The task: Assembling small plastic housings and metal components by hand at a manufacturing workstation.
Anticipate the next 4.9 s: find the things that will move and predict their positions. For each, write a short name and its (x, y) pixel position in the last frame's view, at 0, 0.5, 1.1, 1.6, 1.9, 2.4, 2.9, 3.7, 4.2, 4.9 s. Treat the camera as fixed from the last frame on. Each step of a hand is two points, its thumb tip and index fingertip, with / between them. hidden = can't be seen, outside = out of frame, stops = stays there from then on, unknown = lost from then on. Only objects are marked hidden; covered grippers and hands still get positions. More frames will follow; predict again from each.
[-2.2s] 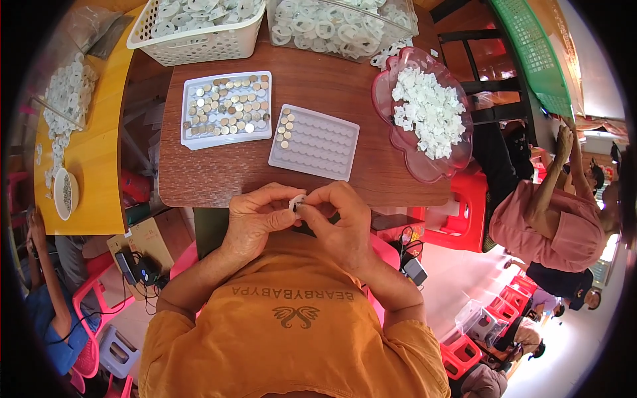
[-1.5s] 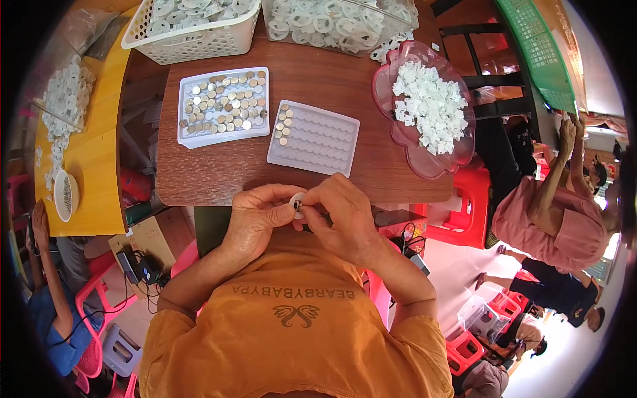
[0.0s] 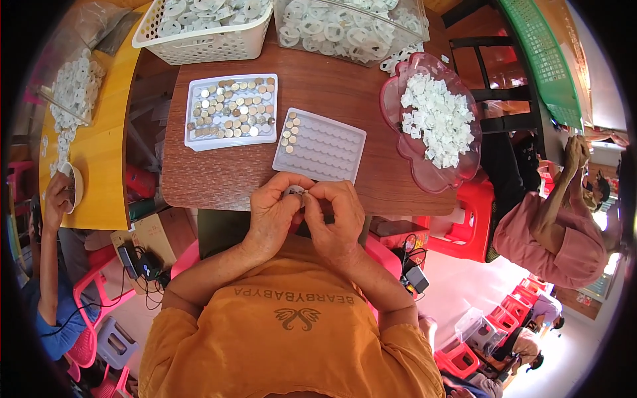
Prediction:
round white plastic housing: (295, 195) (295, 198) (313, 188) (308, 188) (305, 195) (303, 199) (300, 205) (305, 208) (299, 202) (277, 193)
silver button cell battery: hidden (307, 197) (324, 175) (319, 178) (314, 184) (310, 185) (319, 199) (307, 207) hidden hidden
left hand: (300, 197)/(310, 188) (298, 198)/(308, 192) (313, 199)/(317, 176) (305, 203)/(313, 190) (303, 212)/(314, 199) (300, 214)/(313, 198) (296, 219)/(306, 205) (295, 224)/(310, 213) (302, 211)/(309, 190) (276, 195)/(284, 180)
right hand: (311, 196)/(317, 192) (314, 202)/(316, 196) (327, 180)/(334, 177) (322, 181)/(328, 176) (319, 188)/(326, 183) (315, 192)/(320, 186) (328, 202)/(331, 196) (315, 211)/(318, 198) (310, 202)/(311, 189) (296, 160)/(296, 154)

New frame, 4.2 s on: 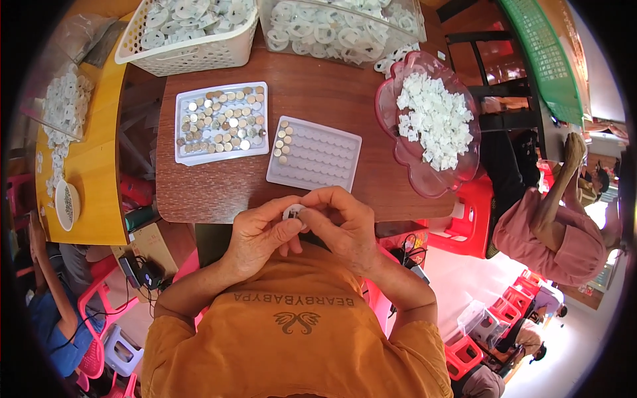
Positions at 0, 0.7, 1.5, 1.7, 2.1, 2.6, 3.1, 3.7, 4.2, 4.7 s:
round white plastic housing: (295, 215) (271, 205) (277, 200) (286, 202) (293, 213) (292, 218) (294, 221) (297, 222) (297, 209) (291, 202)
silver button cell battery: (283, 159) (288, 165) (294, 171) (295, 200) (295, 215) hidden hidden hidden hidden hidden
left hand: (297, 225)/(304, 201) (271, 208)/(278, 191) (279, 211)/(282, 185) (289, 215)/(290, 188) (296, 227)/(301, 205) (297, 234)/(300, 211) (300, 237)/(302, 213) unknown
right hand: (306, 214)/(306, 200) (290, 170)/(289, 164) (301, 178)/(304, 174) (305, 202)/(306, 199) (306, 216)/(305, 211) (304, 225)/(303, 218) (305, 228)/(306, 221) (308, 225)/(309, 221) (302, 206)/(306, 192) (301, 199)/(303, 187)

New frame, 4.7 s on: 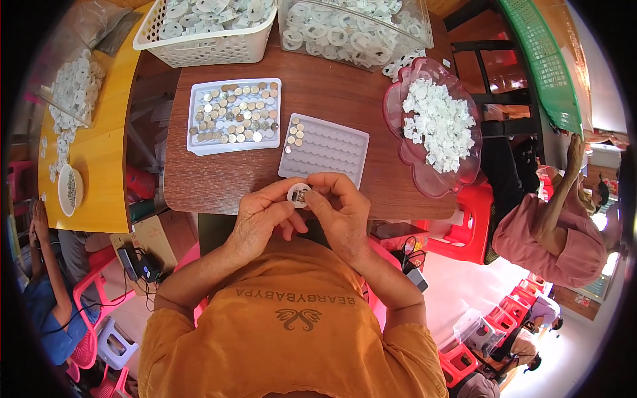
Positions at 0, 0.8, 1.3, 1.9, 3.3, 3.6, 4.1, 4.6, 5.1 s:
round white plastic housing: (299, 195) (293, 189) (299, 196) (296, 192) (297, 194) (302, 196) (313, 190) (309, 195) (288, 182)
small white plastic cover: hidden hidden hidden hidden hidden hidden (409, 143) (320, 201) hidden
left hand: (291, 204)/(305, 184) (287, 195)/(301, 178) (292, 201)/(306, 183) (286, 195)/(300, 176) (295, 190)/(305, 184) (299, 188)/(309, 184) (313, 189)/(320, 179) (313, 198)/(321, 182) (291, 183)/(299, 167)
right hand: (308, 193)/(311, 182) (303, 188)/(305, 179) (304, 197)/(307, 185) (308, 192)/(305, 186) (368, 179)/(370, 170) (418, 143)/(418, 133) (411, 149)/(417, 145) (328, 193)/(323, 186) (357, 199)/(359, 196)

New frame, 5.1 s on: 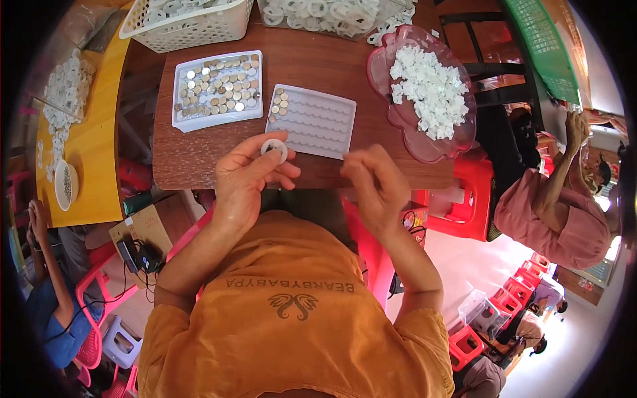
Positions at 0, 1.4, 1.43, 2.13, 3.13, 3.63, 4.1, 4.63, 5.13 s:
round white plastic housing: (274, 151) (269, 195) (269, 197) (273, 211) (298, 215) (299, 207) (297, 205) (297, 199) (289, 194)
small white plastic cover: hidden hidden hidden (296, 232) (304, 209) (304, 203) (299, 203) (299, 198) hidden
left hand: (276, 151)/(285, 136) (271, 194)/(277, 177) (272, 195)/(278, 177) (273, 216)/(281, 197) (294, 221)/(302, 199) (293, 213)/(301, 192) (292, 209)/(300, 190) (291, 204)/(300, 186) (286, 195)/(292, 181)
right hand: (346, 165)/(347, 161) (252, 174)/(246, 155) (254, 175)/(247, 156) (302, 229)/(299, 230) (314, 210)/(315, 206) (315, 204)/(314, 201) (308, 203)/(308, 199) (306, 201)/(309, 191) (299, 200)/(306, 190)

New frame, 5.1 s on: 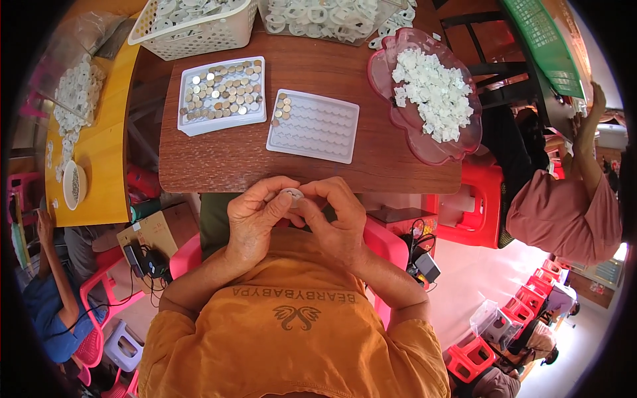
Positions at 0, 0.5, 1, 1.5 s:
round white plastic housing: (291, 196) (284, 189) (222, 66) hidden
left hand: (288, 198)/(295, 183) (280, 187)/(284, 178) (216, 62)/(226, 55) (236, 48)/(227, 10)
right hand: (301, 203)/(308, 191) (291, 187)/(296, 185) (337, 111)/(340, 103) outside

